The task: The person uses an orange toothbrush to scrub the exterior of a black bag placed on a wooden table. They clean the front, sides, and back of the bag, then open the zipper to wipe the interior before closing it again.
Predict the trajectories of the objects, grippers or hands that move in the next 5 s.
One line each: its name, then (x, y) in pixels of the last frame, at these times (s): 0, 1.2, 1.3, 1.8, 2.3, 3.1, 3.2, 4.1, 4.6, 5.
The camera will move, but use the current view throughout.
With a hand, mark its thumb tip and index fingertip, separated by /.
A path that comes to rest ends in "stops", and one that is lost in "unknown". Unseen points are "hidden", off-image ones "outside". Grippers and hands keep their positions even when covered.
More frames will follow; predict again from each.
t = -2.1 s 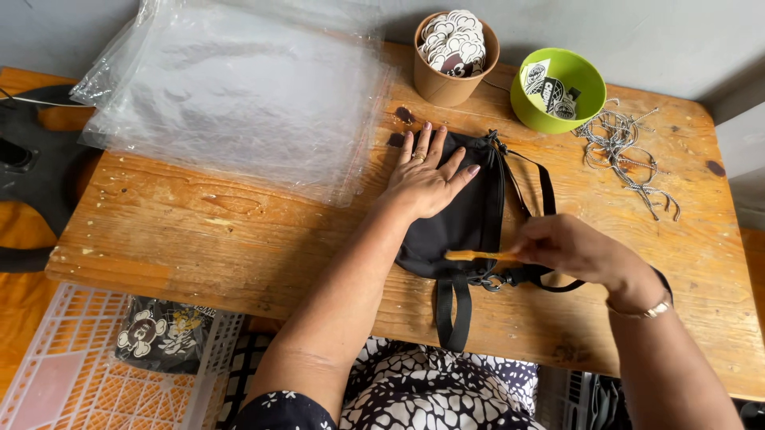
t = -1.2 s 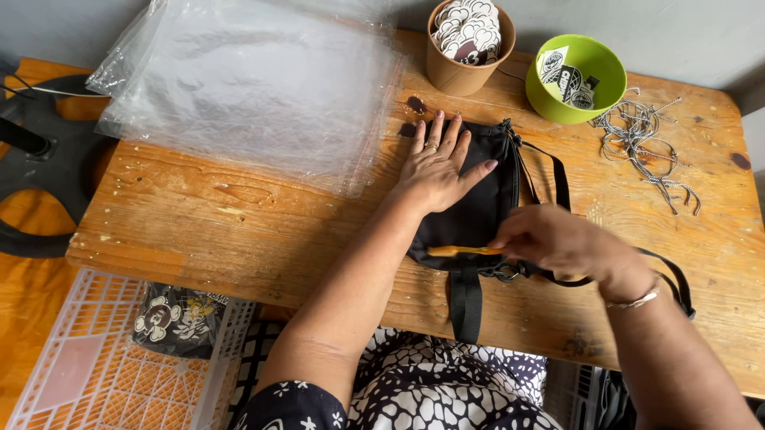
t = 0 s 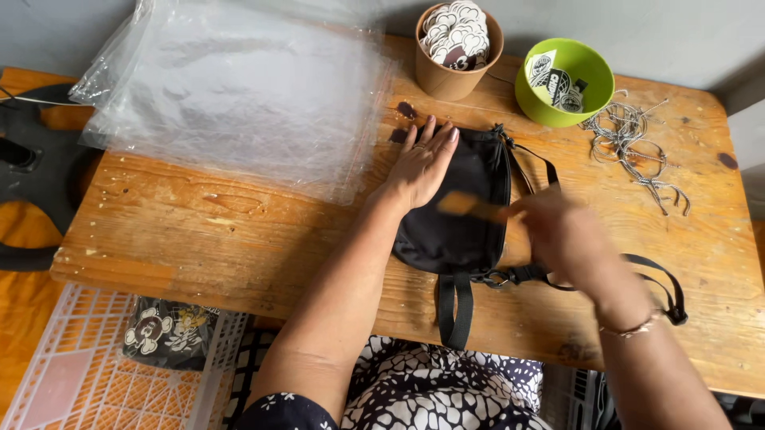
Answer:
orange toothbrush: (488, 211) (511, 163) (507, 168) (497, 163) (478, 125) (482, 129) (472, 132) (500, 153) (464, 136) (490, 143)
black bag with strap: (455, 203) (457, 200) (457, 201) (446, 196) (449, 195) (449, 193) (448, 192) (446, 192) stops
left hand: (457, 137)/(457, 132) (477, 143)/(456, 119) (490, 167)/(479, 140) (491, 209)/(477, 177) (504, 208)/(493, 170) (501, 210)/(490, 169) (505, 211)/(474, 160) (502, 211)/(449, 156) (488, 203)/(449, 163) (496, 201)/(449, 151)
right hand: (521, 220)/(507, 209) (529, 179)/(534, 173) (520, 184)/(524, 178) (524, 179)/(521, 169) (501, 120)/(497, 122) (509, 126)/(501, 129) (497, 132)/(493, 136) (531, 169)/(510, 157) (493, 162)/(481, 152) (520, 163)/(505, 150)

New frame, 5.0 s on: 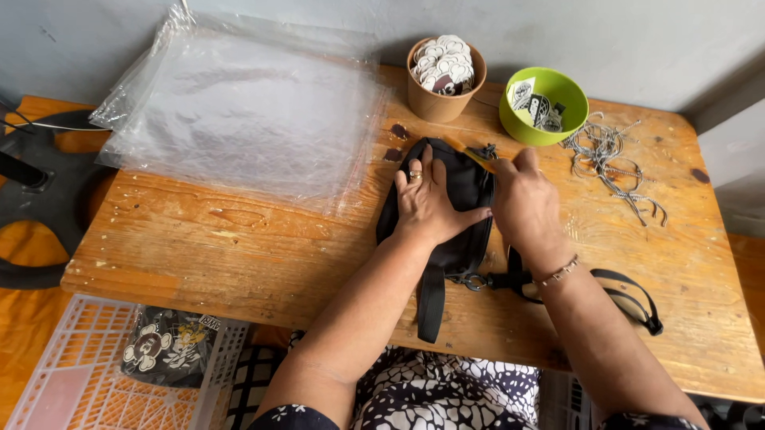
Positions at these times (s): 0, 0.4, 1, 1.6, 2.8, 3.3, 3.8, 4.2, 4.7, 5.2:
orange toothbrush: (478, 160) (471, 163) (499, 175) (532, 202) (509, 196) (447, 171) (495, 185) (435, 244) (460, 260) (488, 231)
left hand: (485, 213)/(440, 168) (485, 214)/(436, 163) (489, 212)/(443, 160) (468, 179)/(440, 159) (426, 162)/(418, 148) (402, 157)/(400, 164) (413, 149)/(401, 164) (409, 160)/(400, 161) (416, 166)/(401, 162) (452, 154)/(441, 150)
right hand: (506, 178)/(492, 167) (502, 181)/(483, 178) (526, 196)/(514, 183) (565, 214)/(556, 202) (543, 211)/(533, 198) (463, 185)/(459, 184) (529, 194)/(513, 189) (451, 250)/(445, 252) (489, 267)/(476, 260) (514, 239)/(508, 230)

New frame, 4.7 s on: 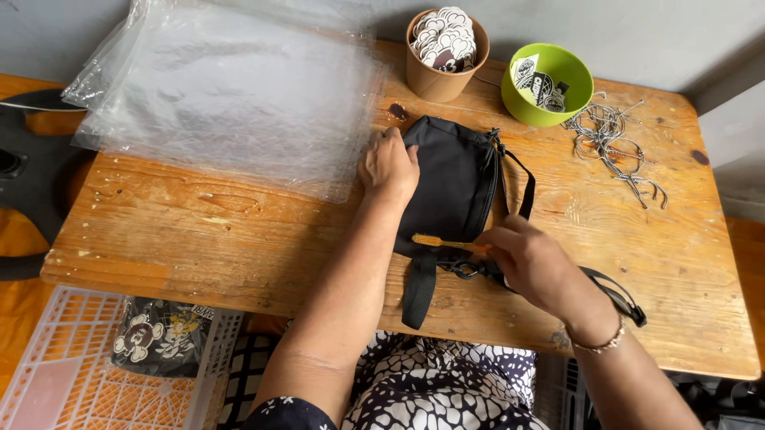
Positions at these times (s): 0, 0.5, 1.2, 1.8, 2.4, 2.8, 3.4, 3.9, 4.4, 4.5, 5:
orange toothbrush: (460, 245) (488, 214) (490, 162) (492, 152) (472, 155) (497, 154) (503, 149) (481, 151) (477, 148) (469, 151) (500, 156)
left hand: (413, 147)/(397, 144) (453, 135)/(440, 131) (477, 150)/(445, 138) (475, 179)/(441, 145) stops
right hand: (490, 251)/(476, 244) (514, 222)/(508, 213) (512, 176)/(511, 167) (512, 171)/(513, 163) (497, 173)/(488, 160) (521, 176)/(516, 162) (528, 172)/(520, 156) (510, 173)/(495, 160) (507, 179)/(490, 155) (501, 173)/(483, 157) (526, 179)/(518, 161)

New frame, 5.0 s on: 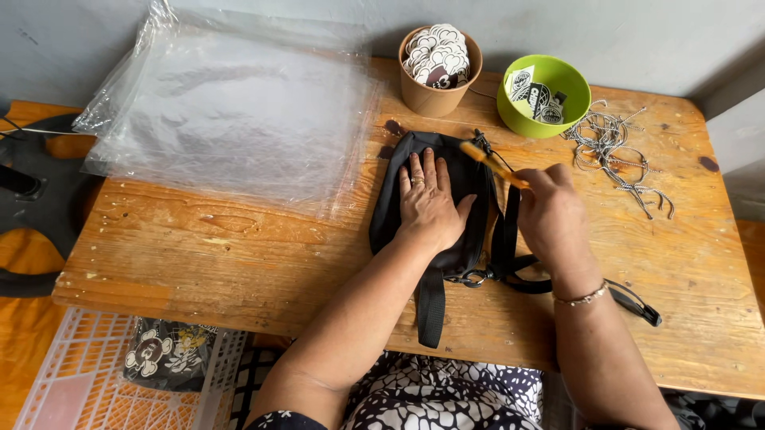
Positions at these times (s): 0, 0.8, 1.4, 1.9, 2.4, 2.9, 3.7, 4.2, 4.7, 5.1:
orange toothbrush: (498, 170) (498, 242) (490, 203) (486, 190) (468, 179) (482, 226) (504, 246) (512, 216) (523, 184) (491, 175)
left hand: (474, 198)/(439, 162) (460, 162)/(436, 157) (460, 158)/(436, 157) (445, 149)/(435, 149) (429, 136)/(433, 143) (426, 142)/(436, 143) (430, 144)/(440, 150) (440, 148)/(438, 148) stops
right hand: (526, 193)/(517, 174) (539, 236)/(518, 235) (518, 210)/(502, 202) (517, 196)/(503, 189) (491, 198)/(474, 186) (513, 228)/(494, 221) (541, 245)/(525, 243) (546, 219)/(533, 209) (554, 193)/(544, 182) (517, 189)/(506, 181)

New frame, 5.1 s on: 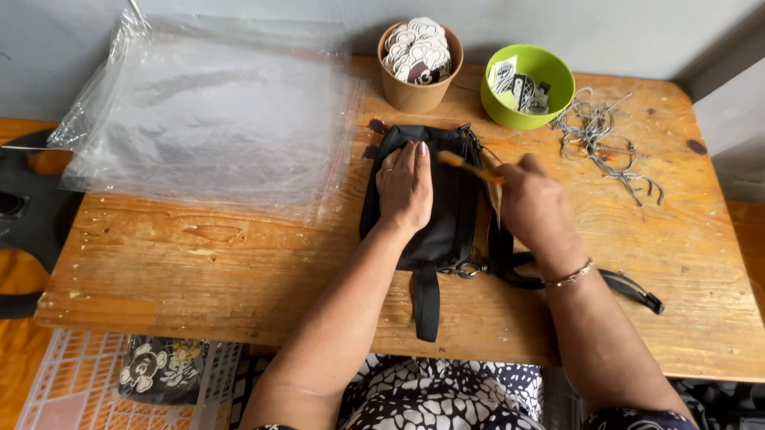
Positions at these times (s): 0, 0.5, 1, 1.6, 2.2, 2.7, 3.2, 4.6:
orange toothbrush: (478, 171) (467, 169) (500, 153) (421, 177) (430, 140) (497, 169) (490, 159) (441, 246)
left hand: (421, 146)/(419, 145) (427, 147)/(421, 146) (459, 193)/(437, 160) (469, 204)/(451, 168) (467, 199)/(447, 163) (471, 198)/(420, 156) (466, 175)/(419, 156) (440, 151)/(418, 149)
right hand: (505, 184)/(493, 176) (489, 186)/(479, 177) (525, 180)/(519, 157) (447, 168)/(437, 171) (454, 143)/(442, 142) (524, 177)/(518, 171) (513, 169)/(505, 159) (470, 246)/(454, 242)

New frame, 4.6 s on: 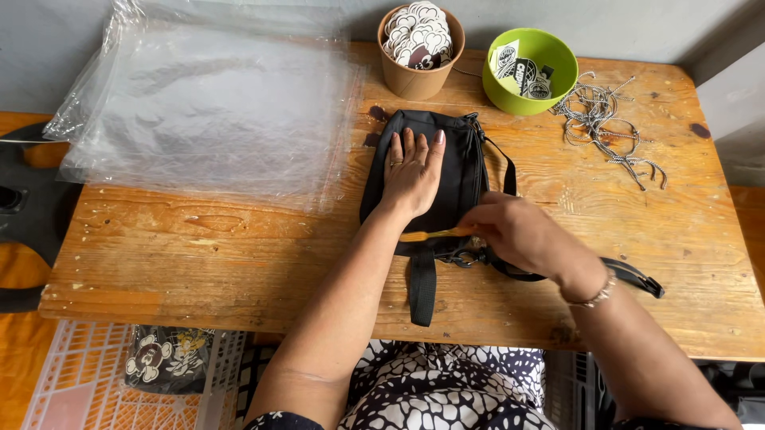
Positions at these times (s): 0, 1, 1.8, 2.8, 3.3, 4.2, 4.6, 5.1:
orange toothbrush: (443, 233) (484, 189) (500, 150) (489, 236) (496, 151) (424, 134) (473, 140) (479, 149)
left hand: (442, 137)/(418, 136) (448, 139)/(421, 141) (443, 134)/(420, 138) (426, 129)/(422, 126) (456, 147)/(425, 141) (454, 183)/(428, 144) (459, 181)/(428, 145) (443, 165)/(424, 150)
right hand: (472, 232)/(457, 229) (518, 185)/(500, 179) (525, 163)/(519, 153) (521, 239)/(508, 236) (522, 161)/(514, 154) (456, 144)/(444, 139) (496, 152)/(491, 149) (507, 159)/(497, 154)

